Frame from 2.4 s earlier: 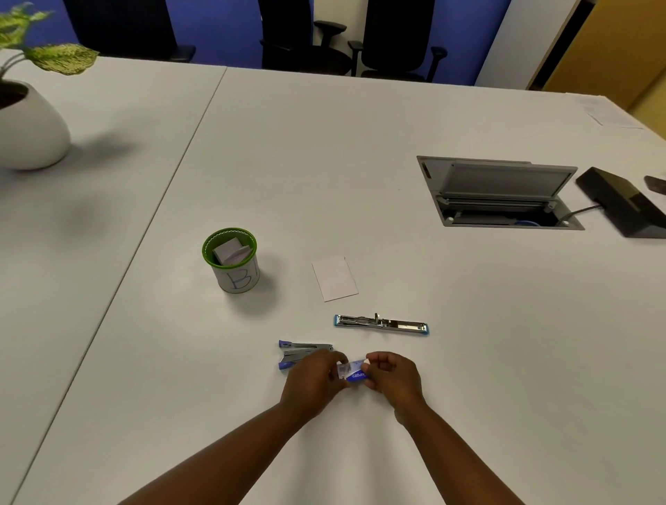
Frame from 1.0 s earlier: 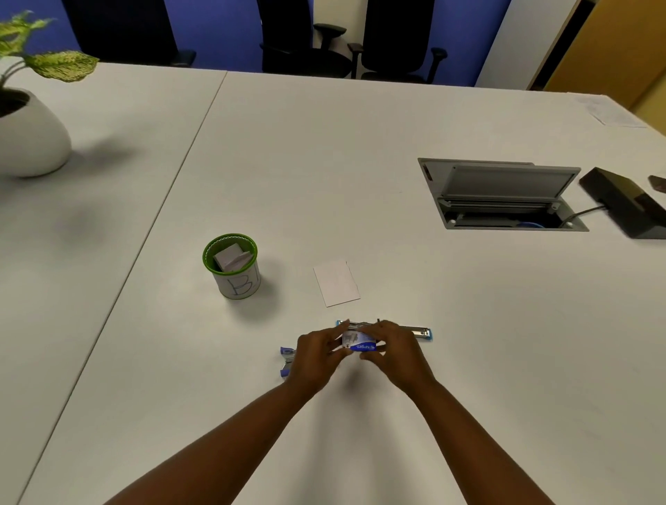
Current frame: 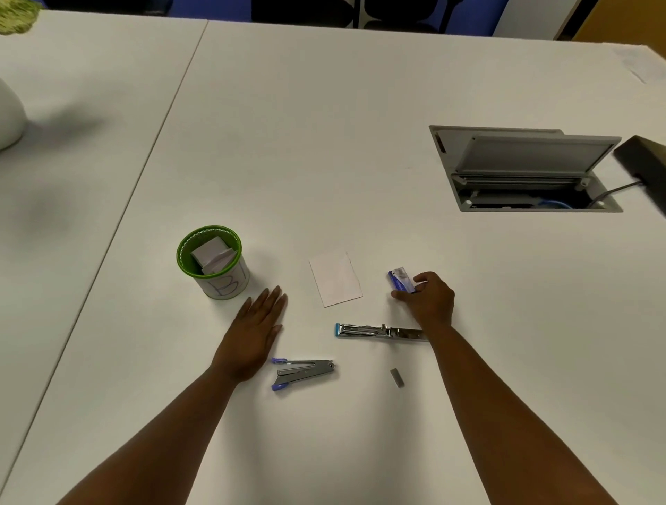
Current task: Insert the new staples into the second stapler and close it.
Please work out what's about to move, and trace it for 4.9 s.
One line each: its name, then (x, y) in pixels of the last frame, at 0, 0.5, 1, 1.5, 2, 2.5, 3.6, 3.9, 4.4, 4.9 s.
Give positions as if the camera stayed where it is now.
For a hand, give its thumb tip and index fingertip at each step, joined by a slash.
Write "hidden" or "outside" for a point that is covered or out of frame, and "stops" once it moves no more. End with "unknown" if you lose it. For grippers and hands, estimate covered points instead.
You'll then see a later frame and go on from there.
metal stapler with light blue tips: (383, 332) (381, 334) (369, 324) (317, 335) (315, 328) (326, 363) (341, 376) (344, 372) (341, 369) (348, 365)
strip of staples: (396, 377) (396, 377) (396, 377) (396, 377) (383, 348) (357, 295) hidden hidden hidden hidden
left hand: (279, 323)/(278, 290) (276, 306)/(277, 281) (310, 322)/(317, 297) (298, 305)/(308, 298) (291, 301)/(300, 292) (309, 339)/(311, 313) (315, 335)/(325, 329) (319, 336)/(329, 346) (324, 337)/(323, 314) (324, 326)/(327, 317)
right hand: (392, 290)/(415, 283) (377, 338)/(376, 326) (375, 317)/(373, 310) (353, 309)/(351, 298) (394, 370)/(400, 368) (348, 304)/(363, 303) (328, 325)/(322, 322) (330, 318)/(325, 318) (326, 318)/(320, 321) (322, 312)/(313, 313)

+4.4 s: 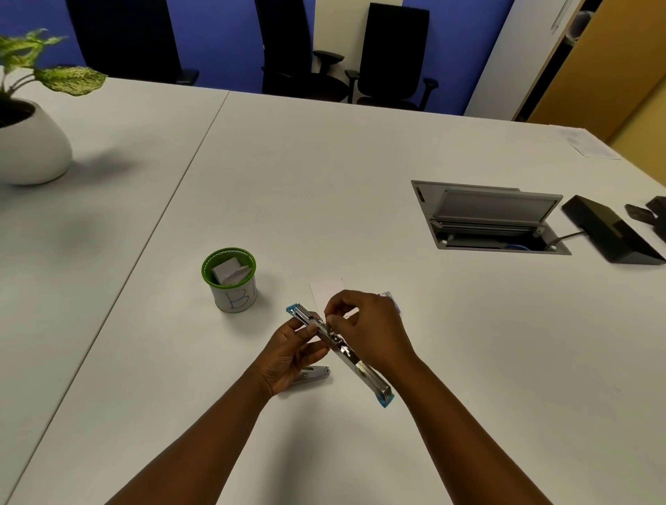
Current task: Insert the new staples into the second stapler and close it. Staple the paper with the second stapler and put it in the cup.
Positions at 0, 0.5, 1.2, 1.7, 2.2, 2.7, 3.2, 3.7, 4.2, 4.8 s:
metal stapler with light blue tips: (340, 349) (345, 352) (338, 350) (325, 329) (330, 328) (334, 339) (350, 348) (369, 346) (360, 342) (362, 344)
left hand: (326, 328)/(324, 317) (324, 327)/(327, 320) (324, 323)/(326, 316) (304, 309)/(308, 296) (322, 331)/(332, 326) (326, 339)/(340, 344) (276, 318)/(299, 334) (277, 318)/(298, 331) (298, 315)/(306, 318) (322, 317)/(323, 300)
right hand: (329, 312)/(324, 313) (325, 309)/(317, 312) (327, 313)/(320, 315) (358, 366)/(339, 320) (329, 326)/(335, 303) (348, 299)/(313, 316) (346, 311)/(330, 326) (350, 309)/(346, 330) (354, 353)/(356, 328) (344, 354)/(352, 322)

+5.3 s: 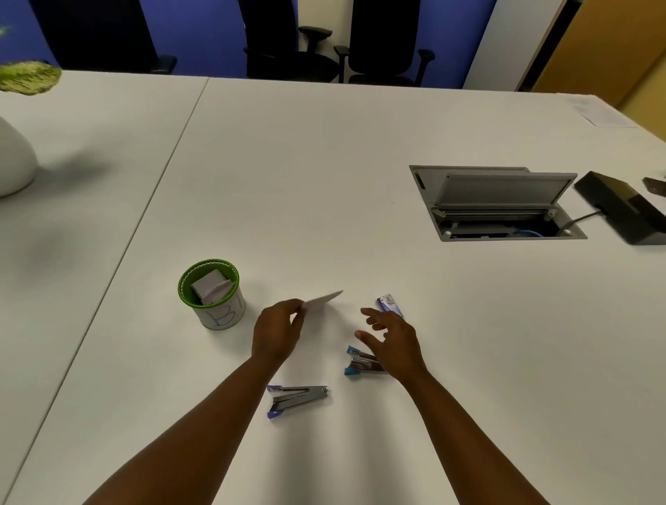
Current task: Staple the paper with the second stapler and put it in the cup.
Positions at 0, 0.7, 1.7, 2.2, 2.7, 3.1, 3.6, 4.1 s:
metal stapler with light blue tips: (365, 363) (365, 363) (365, 363) (365, 363) (365, 363) (365, 363) (359, 361) (348, 368)
small white paper: (322, 300) (332, 337) (319, 358) (317, 366) (317, 356) (309, 331) (293, 328) (296, 332)
left hand: (300, 305)/(303, 304) (320, 313)/(322, 296) (320, 319)/(319, 332) (320, 317)/(320, 331) (318, 319)/(313, 324) (310, 317)/(310, 326) (287, 304)/(289, 323) (292, 306)/(296, 315)
right hand: (355, 332)/(361, 308) (343, 320)/(342, 299) (362, 329)/(329, 331) (329, 328)/(330, 337) (332, 339)/(330, 333) (332, 328)/(330, 325) (354, 372)/(355, 343) (342, 352)/(329, 352)

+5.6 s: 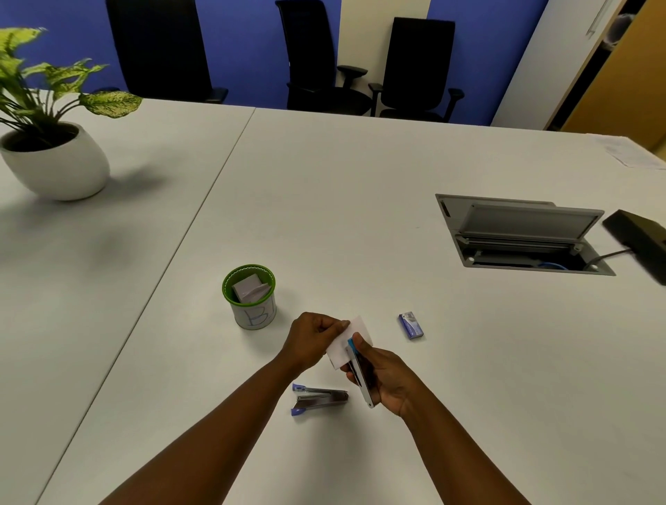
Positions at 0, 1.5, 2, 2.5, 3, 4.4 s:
metal stapler with light blue tips: (361, 372) (380, 371) (378, 389) stops
small white paper: (348, 342) (333, 329) (324, 327) (327, 320) (337, 340) (349, 325)
left hand: (344, 320)/(347, 325) (326, 309)/(329, 326) (317, 311)/(319, 323) (325, 327)/(327, 314) (334, 319)/(350, 316) (344, 324)/(349, 320)
right hand: (351, 335)/(343, 351) (365, 347)/(361, 347) (371, 396)/(364, 368) (365, 372)/(364, 345) (350, 327)/(348, 328) (368, 317)/(367, 308)

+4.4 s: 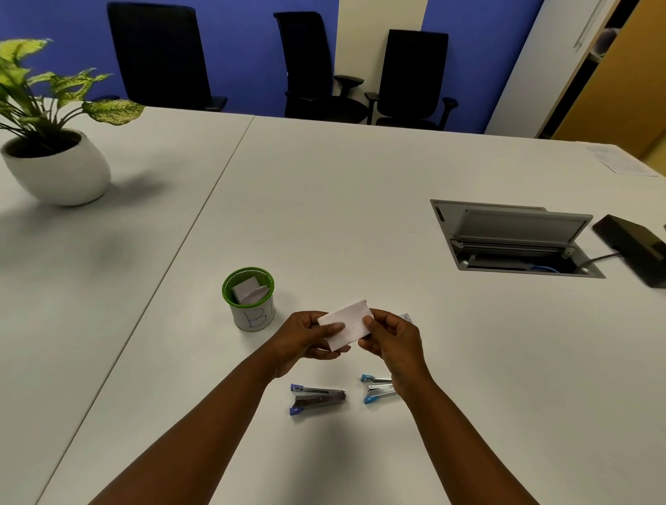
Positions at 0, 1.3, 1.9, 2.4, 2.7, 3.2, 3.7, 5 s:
metal stapler with light blue tips: (379, 389) (379, 389) (379, 389) (379, 389) (380, 394) (384, 367) (386, 351) (367, 377)
small white paper: (347, 325) (344, 334) (343, 333) (332, 330) (334, 336) (329, 340) (338, 342) (342, 346)
left hand: (341, 324)/(347, 320) (332, 327)/(337, 318) (335, 322)/(336, 312) (330, 330)/(325, 317) (332, 338)/(331, 326) (326, 341)/(329, 327) (339, 331)/(338, 327) (351, 334)/(346, 335)
right hand: (365, 317)/(364, 308) (356, 341)/(366, 300) (354, 333)/(364, 321) (372, 366)/(369, 339) (381, 396)/(373, 372) (378, 354)/(366, 349) (353, 345)/(362, 339) (355, 342)/(344, 358)

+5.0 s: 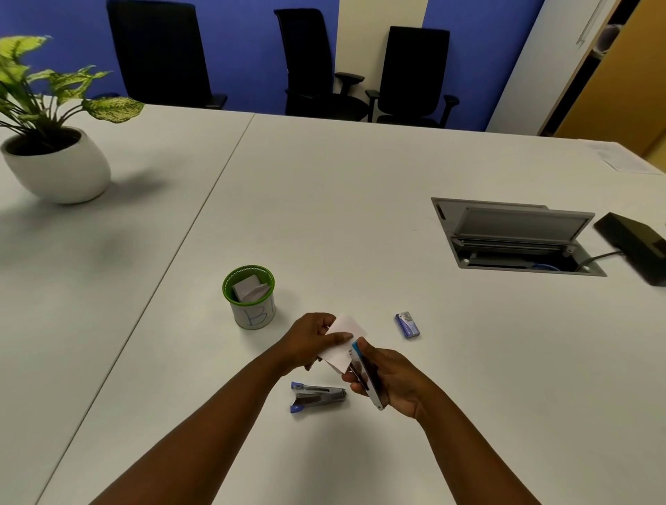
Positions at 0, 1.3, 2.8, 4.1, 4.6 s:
metal stapler with light blue tips: (367, 375) (365, 373) (376, 394) stops
small white paper: (342, 344) (360, 328) (336, 331) (336, 333) (339, 320)
left hand: (351, 332)/(346, 333) (364, 324)/(357, 336) (324, 333)/(327, 332) (335, 312)/(327, 320) (278, 294)/(248, 278)
right hand: (355, 340)/(345, 356) (353, 327)/(347, 332) (355, 323)/(339, 340) (343, 338)/(346, 332) (355, 324)/(356, 317)

